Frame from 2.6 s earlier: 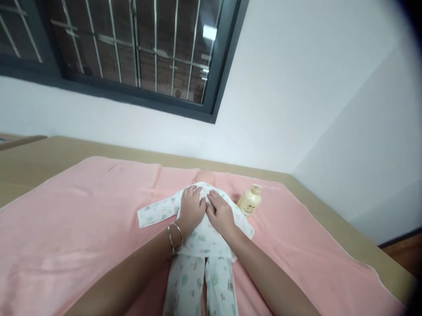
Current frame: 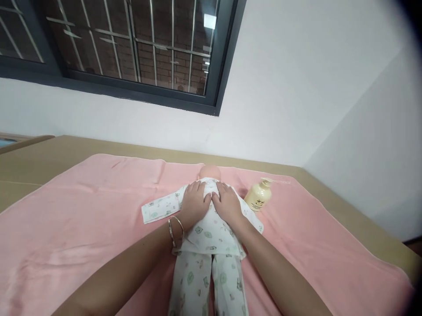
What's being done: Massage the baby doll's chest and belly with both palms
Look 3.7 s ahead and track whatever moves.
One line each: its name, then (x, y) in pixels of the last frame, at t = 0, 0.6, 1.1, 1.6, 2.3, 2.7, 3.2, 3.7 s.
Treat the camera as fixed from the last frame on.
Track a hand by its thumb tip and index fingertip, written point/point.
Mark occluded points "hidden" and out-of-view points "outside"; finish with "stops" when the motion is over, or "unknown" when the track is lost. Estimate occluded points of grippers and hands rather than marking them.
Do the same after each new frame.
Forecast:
left hand: (208, 194)/(208, 185) (207, 193)/(205, 186) (208, 192)/(210, 184) (207, 192)/(208, 184) (206, 192)/(207, 185) (209, 196)/(211, 196) (205, 193)/(207, 186) (204, 191)/(202, 177)

